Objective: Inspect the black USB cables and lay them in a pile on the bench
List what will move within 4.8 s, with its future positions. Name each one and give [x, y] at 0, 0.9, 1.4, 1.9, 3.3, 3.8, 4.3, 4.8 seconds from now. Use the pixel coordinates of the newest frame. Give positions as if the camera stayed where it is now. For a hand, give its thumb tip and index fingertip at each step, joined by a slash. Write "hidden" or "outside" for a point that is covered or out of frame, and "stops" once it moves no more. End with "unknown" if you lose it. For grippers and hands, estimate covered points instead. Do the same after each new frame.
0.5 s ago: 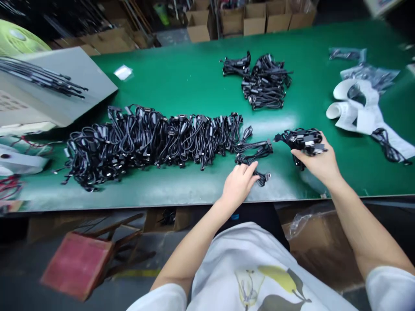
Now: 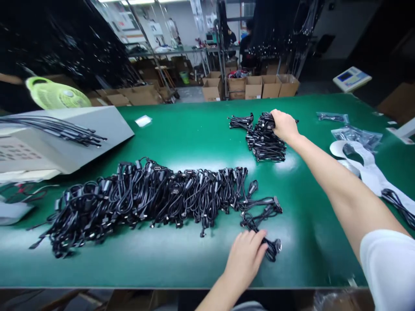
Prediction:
coiled black USB cable: [269, 247] [265, 244] [238, 259] outside outside [287, 282] [297, 294] [299, 295]
coiled black USB cable: hidden hidden [223, 239] [225, 279] stops
coiled black USB cable: [263, 213] [259, 222] [256, 227] [264, 219] stops
left hand: [264, 244]/[266, 233] [260, 236]/[260, 235] [236, 251]/[236, 247] outside/[242, 294] [238, 303]/[238, 271] outside outside outside
right hand: [274, 125]/[272, 118] [254, 211]/[245, 187] [275, 228]/[260, 220] outside outside [278, 304]/[279, 292] outside/[285, 307] [283, 290]/[282, 277]

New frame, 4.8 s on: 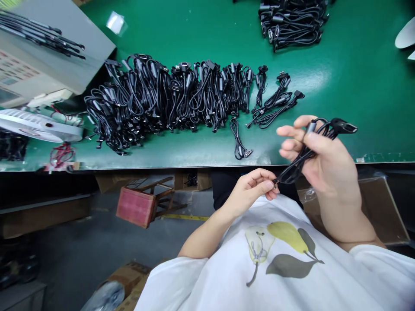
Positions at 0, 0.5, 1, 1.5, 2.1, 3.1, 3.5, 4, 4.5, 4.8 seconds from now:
coiled black USB cable: [311, 149] [298, 151] [316, 149] [294, 158] [285, 167] [285, 175] [283, 172] [280, 173] [304, 153] [313, 145]
coiled black USB cable: [238, 139] [238, 139] [238, 139] [243, 139] [246, 157] [247, 176] [250, 177] [254, 173] [285, 149] [297, 147]
left hand: [276, 183]/[275, 182] [280, 186]/[276, 179] [274, 177]/[270, 175] [243, 155]/[242, 143] [249, 168]/[239, 155] [248, 166]/[245, 163] [249, 163]/[250, 160] [249, 162]/[250, 152] [273, 184]/[272, 179] [270, 179]/[268, 175]
right hand: [295, 136]/[295, 132] [287, 134]/[286, 127] [297, 146]/[293, 148] [274, 154]/[265, 152] [266, 164]/[265, 163] [257, 175]/[258, 180] [257, 173]/[257, 174] [260, 168]/[258, 169] [284, 144]/[281, 143] [296, 143]/[288, 141]

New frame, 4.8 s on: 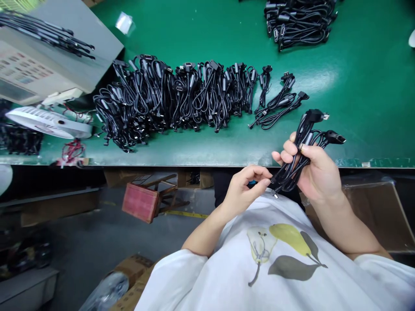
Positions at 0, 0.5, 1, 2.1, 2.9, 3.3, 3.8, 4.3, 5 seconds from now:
coiled black USB cable: [314, 149] [338, 144] [328, 153] [292, 178] [310, 152] [316, 154] [330, 145] [338, 149] [312, 162]
coiled black USB cable: [297, 151] [337, 144] [334, 149] [283, 182] [301, 157] [307, 158] [331, 142] [349, 147] [315, 162]
coiled black USB cable: [283, 111] [283, 111] [293, 131] [268, 175] [286, 150] [299, 145] [313, 151] [331, 154] [301, 166]
coiled black USB cable: [272, 103] [272, 103] [272, 103] [272, 103] [272, 103] [272, 103] [272, 103] [280, 83] [285, 151]
left hand: [270, 181]/[268, 177] [275, 141]/[277, 136] [294, 141]/[288, 139] [267, 164]/[270, 167] [279, 192]/[275, 186] [271, 182]/[272, 178] [274, 175]/[273, 168] [279, 103]/[279, 92] [286, 148]/[276, 145]
right hand: [297, 146]/[289, 143] [318, 145]/[320, 138] [304, 153]/[301, 151] [269, 189]/[271, 182] [281, 154]/[279, 152] [295, 158]/[285, 149] [310, 155]/[306, 139] [323, 151]/[321, 150] [284, 167]/[282, 157]

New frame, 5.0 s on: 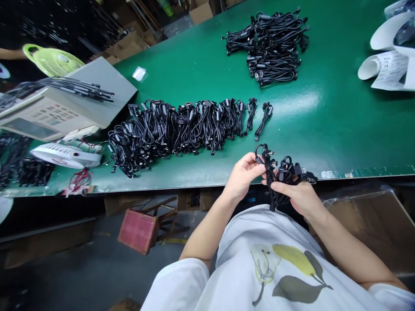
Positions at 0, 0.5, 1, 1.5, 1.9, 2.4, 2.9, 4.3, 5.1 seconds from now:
coiled black USB cable: [293, 176] [282, 181] [281, 183] [276, 185] [291, 172] [292, 176] [279, 131] hidden hidden
coiled black USB cable: [285, 177] [274, 183] [273, 185] [268, 187] [282, 172] [283, 171] [275, 130] hidden hidden
coiled black USB cable: [281, 181] [270, 188] [270, 189] [265, 192] [277, 176] [279, 175] [272, 130] hidden hidden
coiled black USB cable: [267, 168] [257, 173] [256, 173] [249, 179] [266, 169] [266, 164] [240, 169] [248, 170] [251, 170]
left hand: [268, 166]/[262, 164] [249, 166]/[247, 159] [247, 161]/[247, 155] [231, 151]/[249, 151] [266, 213]/[263, 201] [261, 214]/[262, 191] [241, 167]/[248, 169] [252, 184]/[256, 182] [244, 178]/[246, 182]
right hand: [270, 183]/[269, 174] [262, 192]/[261, 183] [260, 194]/[259, 185] [256, 195]/[255, 188] [265, 178]/[272, 174] [263, 180]/[267, 172] [269, 138]/[271, 133] [245, 161]/[244, 154] [255, 147]/[251, 147]

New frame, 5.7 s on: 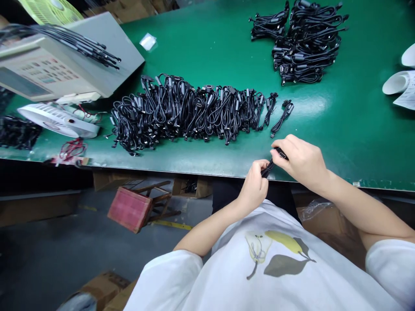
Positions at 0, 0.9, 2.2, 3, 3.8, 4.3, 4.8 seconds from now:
coiled black USB cable: [271, 164] [269, 167] [253, 154] [268, 154] [270, 159] [256, 155] [234, 162]
left hand: [262, 180]/[268, 167] [272, 156]/[279, 164] [252, 151]/[260, 157] [267, 168]/[267, 165] [269, 169]/[269, 173] [259, 160]/[261, 166] [254, 155]/[258, 159]
right hand: [273, 151]/[274, 151] [274, 140]/[266, 136] [264, 178]/[256, 175] [279, 152]/[271, 136] [282, 153]/[277, 147] [294, 141]/[283, 138] [282, 137]/[285, 124]

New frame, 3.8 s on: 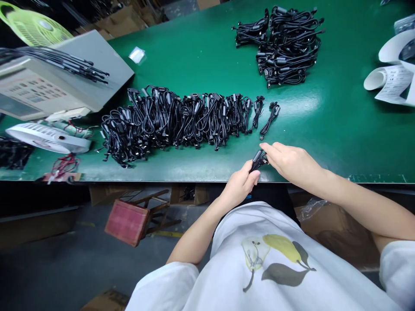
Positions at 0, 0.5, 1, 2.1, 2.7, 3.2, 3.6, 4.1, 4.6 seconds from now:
coiled black USB cable: [258, 162] [244, 159] [222, 167] [225, 173] [222, 171] [233, 171] [234, 171] [226, 175] [207, 168]
coiled black USB cable: [270, 119] [270, 119] [267, 123] [245, 185] [253, 179] [253, 180] [250, 179] [235, 178] [212, 168]
coiled black USB cable: [257, 111] [257, 111] [257, 111] [257, 111] [257, 111] [257, 111] [257, 111] [257, 111] [260, 120]
left hand: [258, 172]/[258, 175] [247, 164]/[250, 169] [241, 159]/[247, 163] [242, 177]/[245, 171] [240, 172]/[241, 164] [253, 175]/[252, 174] [251, 174]/[250, 172] [236, 175]/[243, 178] [223, 166]/[226, 172]
right hand: [269, 155]/[264, 149] [280, 142]/[270, 139] [270, 138]/[272, 125] [246, 196]/[246, 200] [252, 192]/[252, 191] [253, 186]/[252, 193] [247, 189]/[249, 188] [242, 185]/[251, 196] [260, 130]/[263, 120]

